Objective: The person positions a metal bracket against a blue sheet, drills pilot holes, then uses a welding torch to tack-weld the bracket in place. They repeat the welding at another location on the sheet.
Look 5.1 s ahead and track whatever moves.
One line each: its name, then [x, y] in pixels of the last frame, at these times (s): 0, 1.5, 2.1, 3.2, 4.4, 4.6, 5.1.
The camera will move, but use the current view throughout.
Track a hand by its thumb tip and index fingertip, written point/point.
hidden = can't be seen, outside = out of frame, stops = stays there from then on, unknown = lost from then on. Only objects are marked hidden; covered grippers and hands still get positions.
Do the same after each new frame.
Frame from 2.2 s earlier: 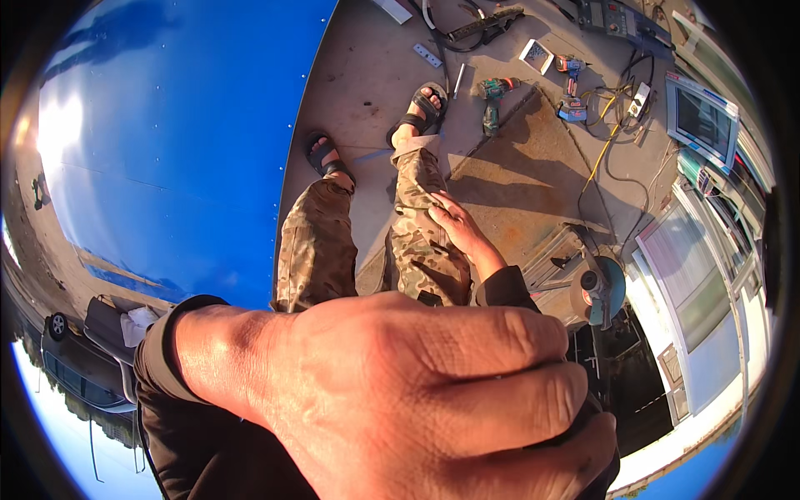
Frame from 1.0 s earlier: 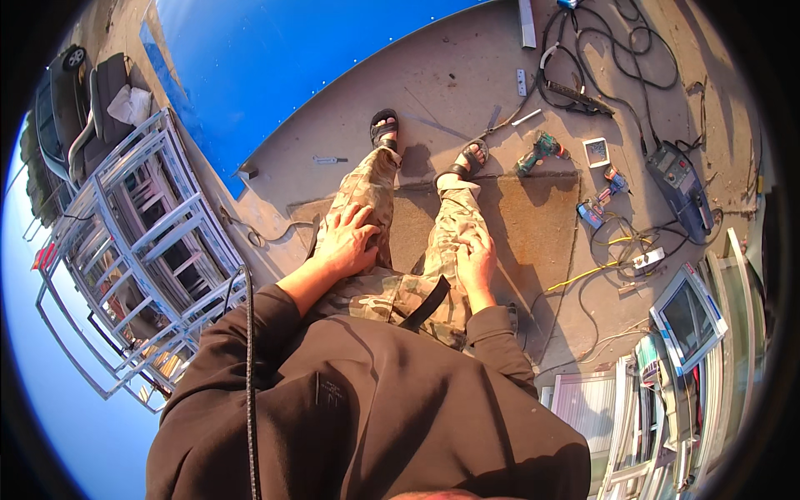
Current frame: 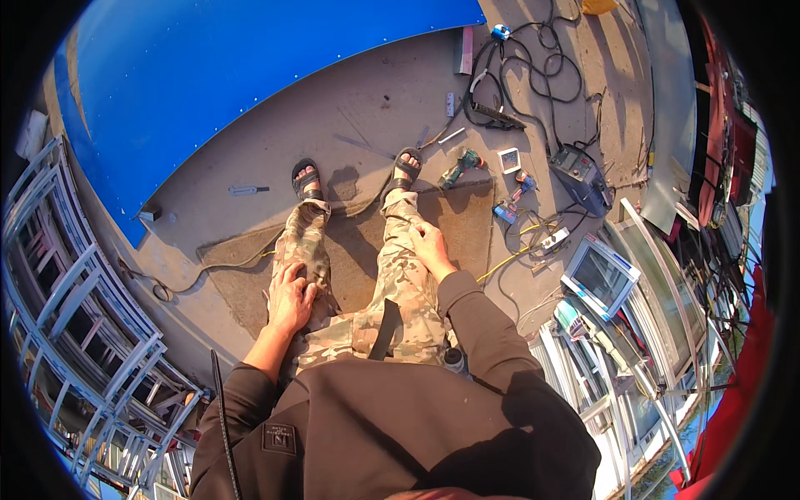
green cordless drill with red collar: [462, 165] [462, 165] [463, 170] [409, 306] [192, 276] [185, 239] [193, 212]
small metal bracket with holes: [450, 104] [401, 133] [323, 156] [153, 276] [154, 255] [166, 243] [166, 230]
left hand: [313, 288]/[307, 287] [397, 142]/[387, 143] [315, 154]/[319, 169] [161, 273]/[162, 276] [158, 251]/[160, 249] [171, 244]/[172, 241] [135, 207]/[135, 205]
right hand: [411, 231]/[414, 231] [409, 153]/[412, 146] [452, 175]/[465, 183] [406, 301]/[410, 305] [204, 296]/[211, 276] [200, 250]/[201, 231] [178, 183]/[194, 176]

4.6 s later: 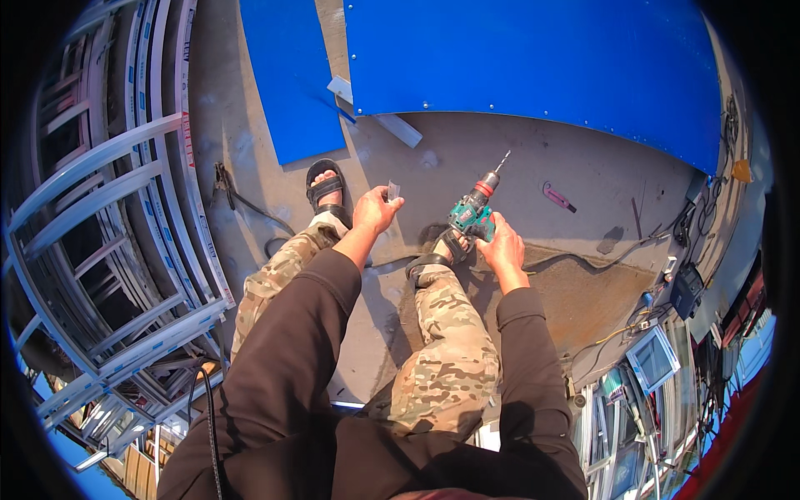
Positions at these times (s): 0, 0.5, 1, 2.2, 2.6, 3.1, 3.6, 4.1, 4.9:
green cordless drill with red collar: [471, 215] [483, 179] stops
small metal bracket with holes: [392, 192] [395, 171] [395, 171] [395, 171] [418, 150] [465, 119] [449, 112] [434, 92] [452, 104]
left hand: [401, 201]/[389, 191] [334, 96]/[324, 93] [342, 55]/[348, 67] [316, 87]/[306, 101] [399, 160]/[394, 166] [452, 107]/[456, 109] [440, 109]/[441, 103] [419, 82]/[423, 75] [446, 93]/[442, 89]
right hand: [481, 243]/[496, 216] [500, 128]/[496, 130] [505, 89]/[489, 86] [435, 175]/[416, 161] [430, 163]/[429, 151] [471, 126]/[481, 112] [482, 131]/[488, 116] [483, 170]/[486, 157] [494, 178]/[496, 162]

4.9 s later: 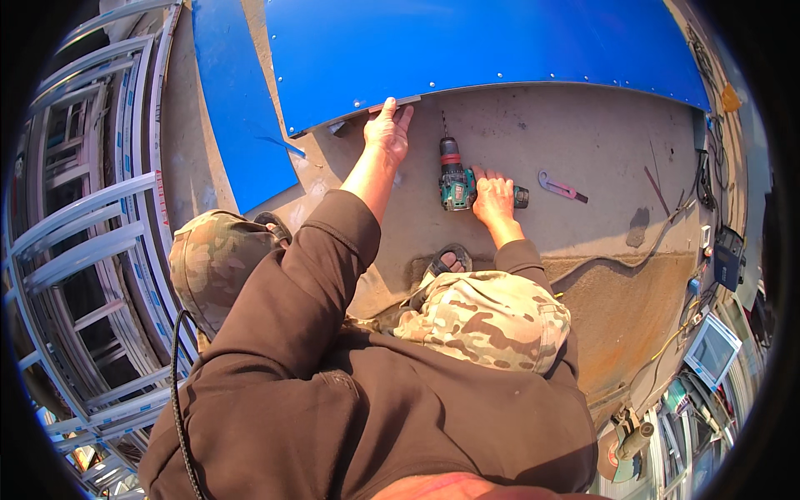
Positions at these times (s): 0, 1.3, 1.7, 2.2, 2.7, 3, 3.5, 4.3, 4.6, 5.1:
green cordless drill with red collar: [459, 185] [454, 157] [432, 195] [416, 199] [411, 197] [413, 198] [418, 199] [406, 199] [388, 210] [396, 208]
small metal bracket with holes: [395, 102] [405, 106] [389, 166] stops
left hand: [391, 99]/[388, 97] [398, 104]/[401, 108] [386, 156]/[374, 147] [388, 109]/[390, 97] [389, 110]/[393, 100] [390, 111]/[393, 101] [412, 40]/[418, 25] [445, 88]/[467, 83] stops
right hand: [479, 187]/[476, 168] [445, 175]/[452, 169] [415, 193]/[421, 184] [388, 191]/[392, 184] [386, 190]/[388, 180] [385, 190]/[389, 183] [383, 191]/[389, 182] [370, 201]/[373, 194] [355, 210]/[357, 203] [366, 207]/[365, 202]

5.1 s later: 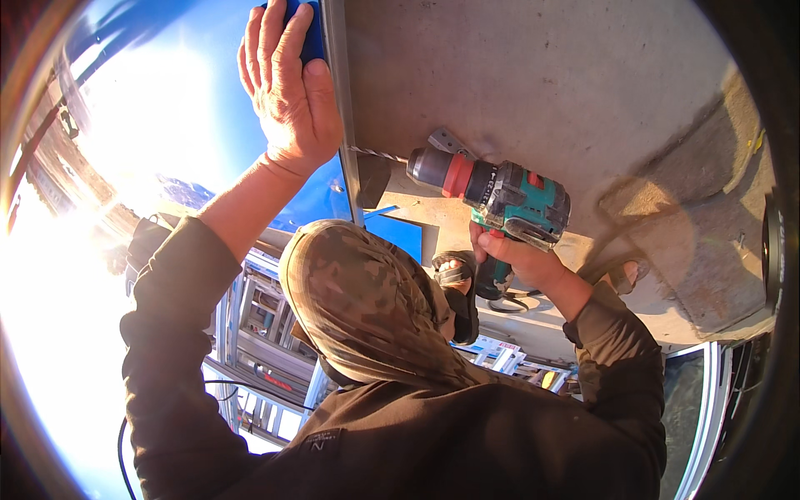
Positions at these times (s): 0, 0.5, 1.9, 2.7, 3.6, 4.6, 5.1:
green cordless drill with red collar: [511, 204] [504, 195] [506, 217] [502, 225] [500, 231] [503, 213] [483, 202]
left hand: [322, 62]/[308, 6] [350, 56]/[304, 3] [330, 56]/[302, 4] [330, 53]/[306, 3] stops
right hand: [480, 240]/[475, 229] [482, 239]/[459, 207] [474, 252]/[469, 234] [472, 259]/[464, 239] [471, 258]/[457, 246] [475, 248]/[470, 239] [459, 234]/[447, 209]

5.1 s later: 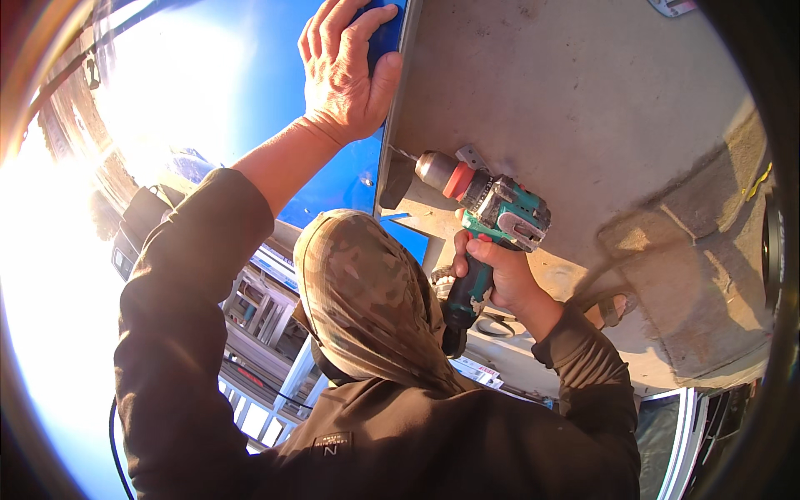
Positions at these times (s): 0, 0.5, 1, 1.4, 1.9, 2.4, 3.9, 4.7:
green cordless drill with red collar: [496, 216] [495, 204] [491, 203] [492, 204] [493, 203] [493, 203] [649, 317] [713, 284]
right hand: [471, 242]/[462, 218] [469, 251]/[464, 231] [467, 254]/[462, 236] [469, 255]/[463, 236] [468, 256]/[464, 241] [469, 255]/[464, 244] [619, 309]/[621, 272] [696, 280]/[721, 286]

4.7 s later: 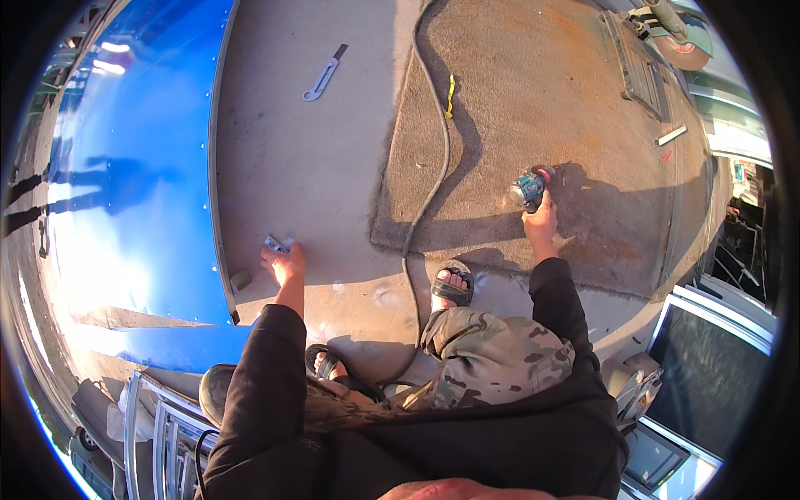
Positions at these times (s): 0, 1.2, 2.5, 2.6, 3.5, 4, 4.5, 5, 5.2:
green cordless drill with red collar: [530, 191] [565, 193] hidden hidden hidden hidden hidden hidden hidden
small metal bracket with holes: [276, 245] [446, 148] hidden hidden hidden hidden hidden hidden hidden
left hand: [293, 244]/[264, 247] [334, 483]/[293, 439] outside outside unknown
right hand: [526, 211]/[547, 188] [498, 392]/[506, 347] unknown

